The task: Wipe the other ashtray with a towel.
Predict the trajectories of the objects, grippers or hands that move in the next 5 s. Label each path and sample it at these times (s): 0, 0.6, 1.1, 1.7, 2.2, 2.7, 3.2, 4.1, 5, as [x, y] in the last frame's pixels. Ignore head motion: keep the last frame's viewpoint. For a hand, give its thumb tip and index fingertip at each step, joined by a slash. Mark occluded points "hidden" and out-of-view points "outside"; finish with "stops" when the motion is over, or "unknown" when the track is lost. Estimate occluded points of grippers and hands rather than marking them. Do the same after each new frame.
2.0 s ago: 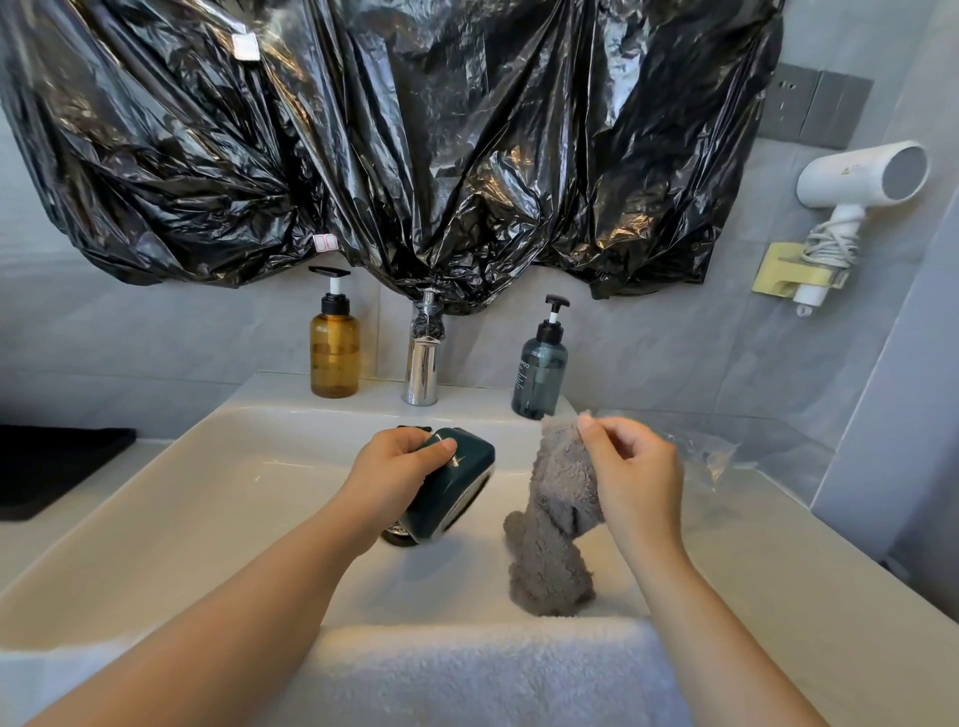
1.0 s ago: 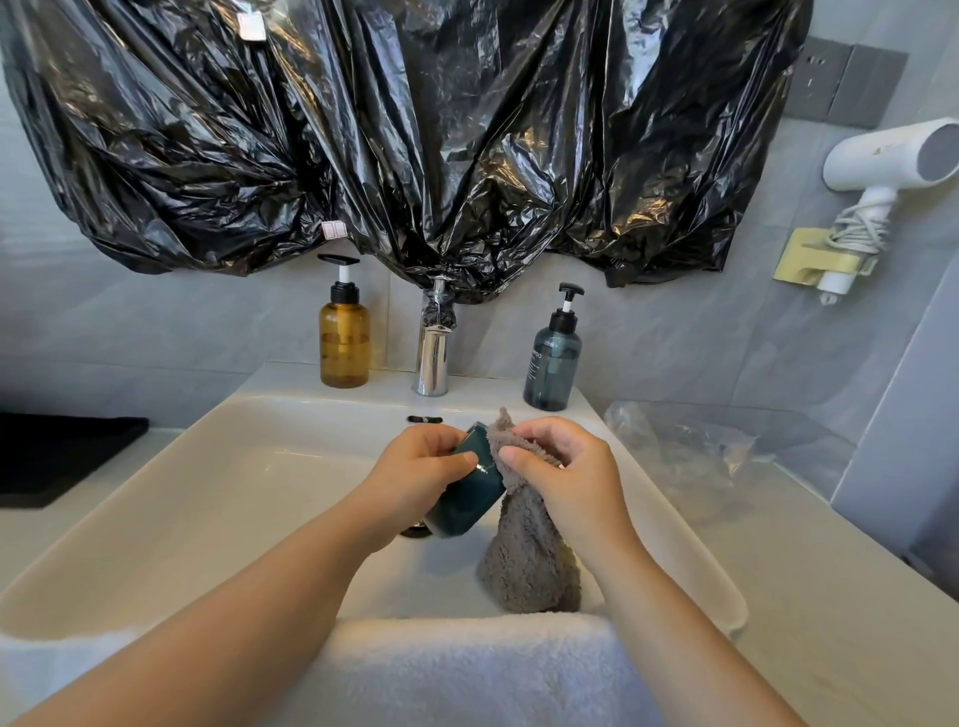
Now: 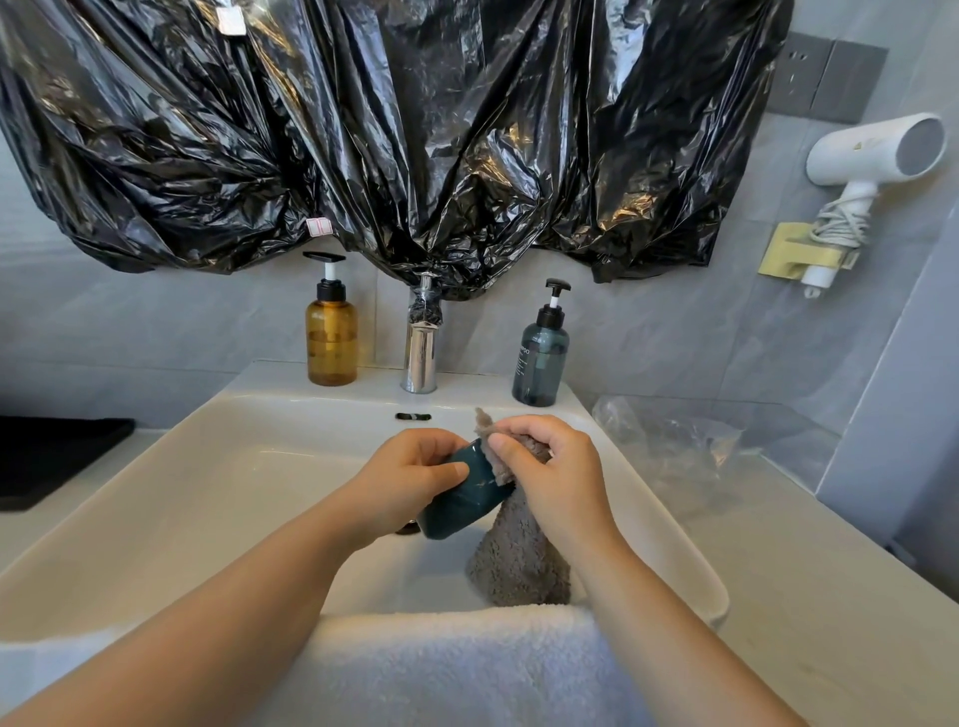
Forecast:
dark teal ceramic ashtray: [463, 487] [464, 500] [463, 472] [470, 484] [458, 489] [468, 485] [459, 467] [479, 488] [478, 486]
left hand: [463, 463]/[482, 466] [487, 452]/[488, 470] [458, 445]/[475, 456] [471, 457]/[483, 470] [467, 456]/[480, 466] [484, 456]/[492, 459] [466, 453]/[480, 449] [483, 475]/[499, 476] [479, 472]/[491, 483]
right hand: [498, 430]/[492, 423] [511, 428]/[498, 430] [523, 427]/[512, 428] [518, 427]/[503, 427] [503, 430]/[492, 420] [518, 419]/[506, 417] [508, 427]/[501, 411] [514, 417]/[499, 425] [519, 417]/[504, 417]

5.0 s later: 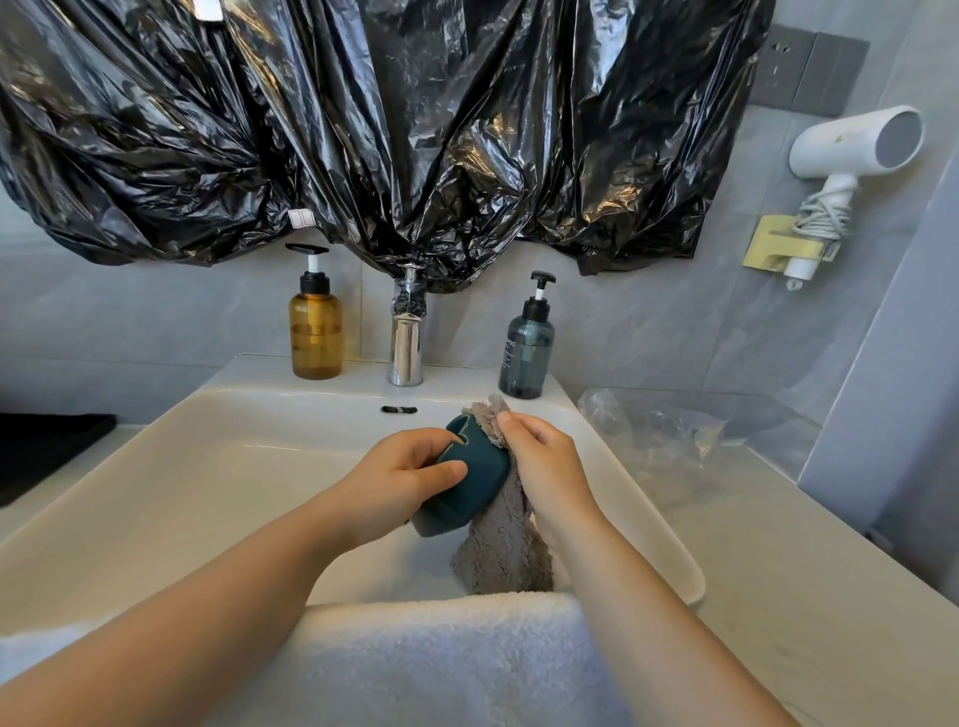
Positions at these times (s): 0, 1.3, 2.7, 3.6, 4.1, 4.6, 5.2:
dark teal ceramic ashtray: [460, 477] [449, 486] [440, 495] [449, 472] [438, 485] [437, 485] [448, 475]
left hand: [462, 463]/[473, 473] [456, 468]/[468, 473] [469, 443]/[467, 466] [456, 444]/[466, 456] [452, 431]/[457, 466] [461, 441]/[460, 464] [455, 445]/[455, 464]
right hand: [503, 408]/[488, 409] [481, 417]/[472, 405] [487, 429]/[472, 431] [511, 424]/[491, 435] [494, 425]/[479, 429] [485, 417]/[469, 410] [502, 411]/[482, 419]

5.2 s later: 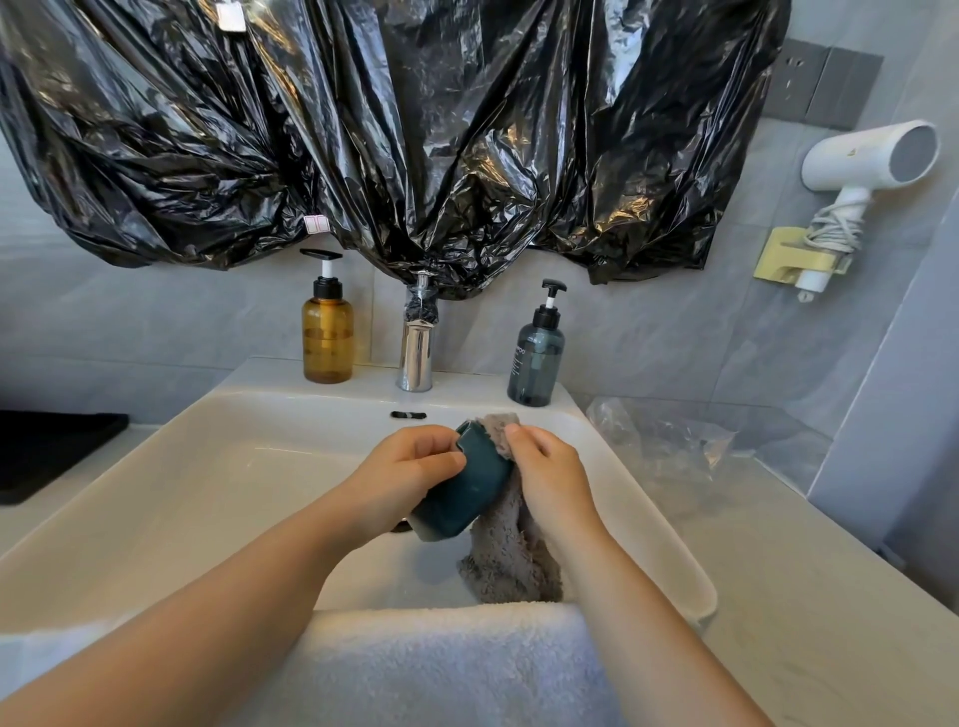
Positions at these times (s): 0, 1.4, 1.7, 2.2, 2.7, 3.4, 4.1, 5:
left hand: [467, 453]/[466, 472] [458, 442]/[474, 453] [467, 440]/[476, 458] [463, 455]/[476, 461] [463, 455]/[475, 457] [465, 461]/[473, 471] [469, 458]/[481, 470] [463, 453]/[467, 467]
right hand: [513, 419]/[492, 427] [509, 410]/[489, 422] [497, 423]/[476, 429] [492, 426]/[488, 407] [501, 424]/[490, 419] [489, 426]/[479, 417] [515, 431]/[496, 436] [522, 429]/[505, 432]

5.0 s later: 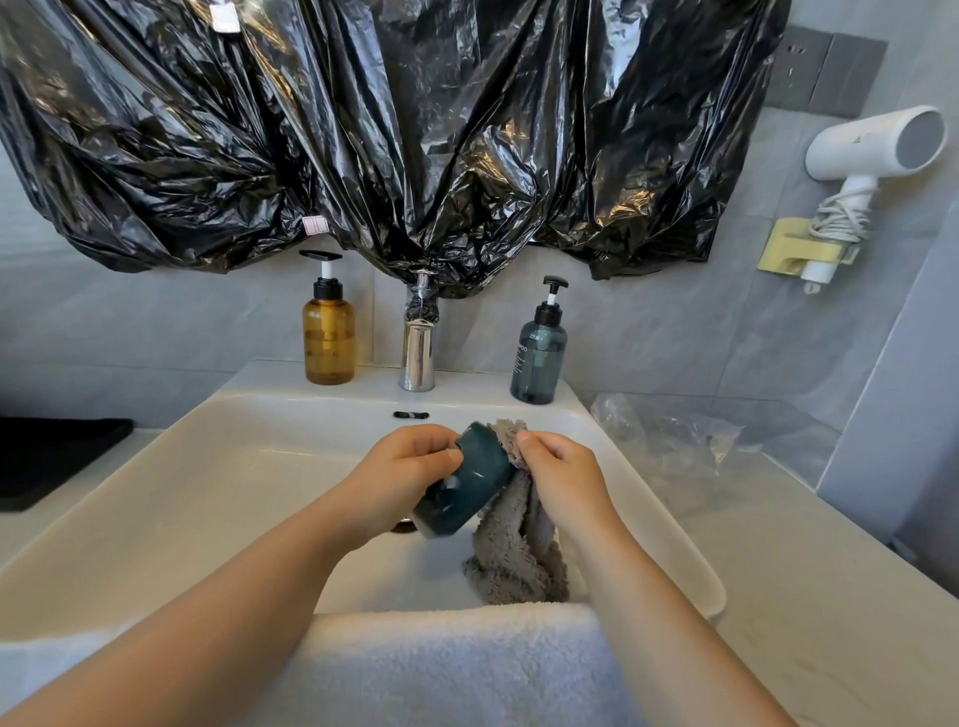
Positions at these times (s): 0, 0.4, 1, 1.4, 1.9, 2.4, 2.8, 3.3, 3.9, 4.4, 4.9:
dark teal ceramic ashtray: [462, 480] [441, 500] [456, 493] [452, 496] [430, 464] [421, 448] [430, 448] [425, 432] [419, 435] [415, 438] [386, 414]
small gray towel: [514, 526] [510, 529] [512, 529] [512, 527] [517, 526] [491, 491] [488, 499] [487, 533] [472, 488] [456, 512] [424, 505]
left hand: [465, 452]/[470, 467] [464, 449]/[465, 477] [464, 462]/[471, 481] [478, 449]/[479, 459] [424, 412]/[436, 425] [408, 397]/[426, 405] [425, 395]/[445, 408] [397, 383]/[421, 385] [404, 388]/[424, 391] [396, 385]/[421, 393] [352, 378]/[381, 380]
right hand: [525, 427]/[508, 430] [499, 434]/[485, 434] [500, 424]/[485, 420] [501, 431]/[482, 434] [533, 428]/[532, 419] [478, 392]/[482, 379] [483, 380]/[478, 373] [478, 448]/[472, 455] [483, 377]/[482, 357] [441, 388]/[432, 363] [409, 427]/[401, 403]

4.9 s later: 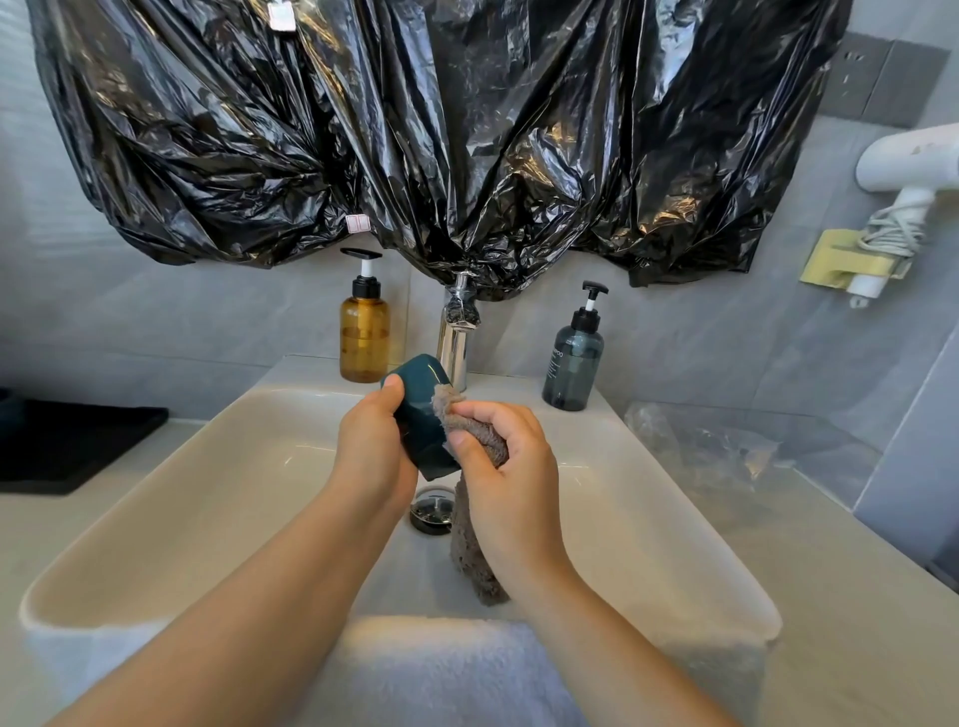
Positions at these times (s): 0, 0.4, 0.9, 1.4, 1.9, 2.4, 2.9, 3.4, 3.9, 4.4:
dark teal ceramic ashtray: [427, 415] [431, 413] [442, 417] [488, 426] [463, 439] [463, 445] [477, 445] [486, 456] [470, 450] [471, 442]
small gray towel: [470, 510] [499, 520] [487, 519] [500, 541] [580, 521] [573, 538] [559, 529] [538, 536] [527, 543] [524, 560]
left hand: [396, 378]/[422, 381] [387, 378]/[408, 377] [407, 377]/[441, 375] [437, 380]/[467, 382] [431, 387]/[453, 391] [437, 393]/[453, 401] [451, 392]/[476, 398] [468, 395]/[495, 408] [450, 390]/[481, 402] [440, 387]/[466, 397]
right hand: [456, 430]/[449, 406] [513, 440]/[511, 426] [494, 435]/[492, 417] [531, 446]/[522, 445] [614, 421]/[615, 416] [561, 554]/[590, 534] [564, 422]/[569, 445] [557, 410]/[546, 436] [497, 412]/[488, 426] [516, 453]/[516, 472]

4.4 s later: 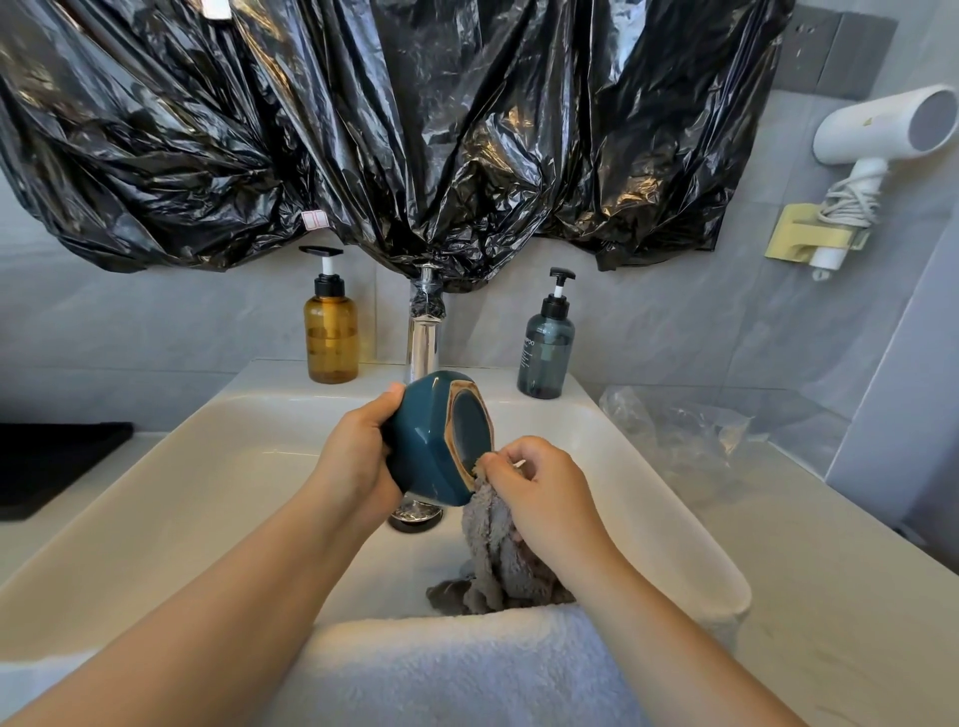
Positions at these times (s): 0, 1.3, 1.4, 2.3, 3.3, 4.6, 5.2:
dark teal ceramic ashtray: [439, 438] [420, 452] [415, 453] [419, 462] outside outside outside
small gray towel: [499, 552] [525, 541] [525, 541] [540, 527] outside outside outside
left hand: [404, 383]/[432, 392] [401, 391]/[417, 403] [397, 389]/[412, 402] [404, 396]/[406, 410] [649, 670]/outside outside outside
right hand: [486, 445]/[487, 465] [542, 465]/[561, 412] [516, 513]/[533, 450] [525, 484]/[552, 501] outside outside outside

